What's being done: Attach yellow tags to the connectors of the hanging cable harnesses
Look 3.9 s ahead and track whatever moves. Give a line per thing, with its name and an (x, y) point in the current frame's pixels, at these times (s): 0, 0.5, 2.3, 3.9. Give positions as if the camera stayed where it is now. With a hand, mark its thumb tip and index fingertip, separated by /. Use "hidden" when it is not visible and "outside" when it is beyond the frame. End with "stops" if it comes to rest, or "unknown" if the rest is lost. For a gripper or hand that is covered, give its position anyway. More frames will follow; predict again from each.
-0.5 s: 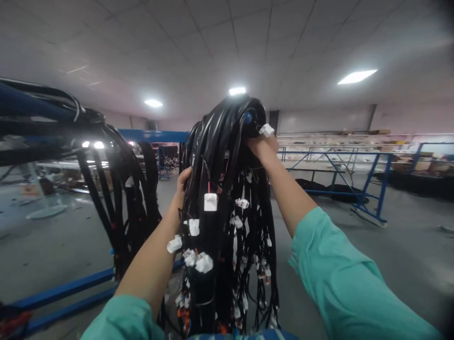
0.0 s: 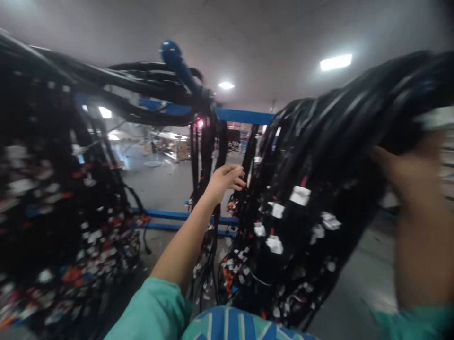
black cable harness bundle: (291, 163) (275, 167) stops
black cable harness bundle: (124, 109) (124, 109) (97, 98) (166, 193)
left hand: (245, 168)/(243, 170) (139, 165)/(136, 161) (37, 111)/outside (118, 242)/(111, 224)

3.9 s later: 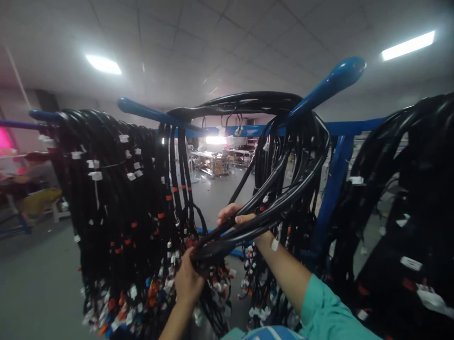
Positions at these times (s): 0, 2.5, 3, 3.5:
black cable harness bundle: (262, 219) (297, 181) stops
black cable harness bundle: (241, 102) (232, 107) (239, 112) (253, 120)
left hand: (204, 267)/(195, 245) (163, 171)/(162, 168) unknown
right hand: (236, 220)/(227, 213) (275, 237)/(291, 222) (270, 230)/(276, 224) (270, 227)/(273, 223)

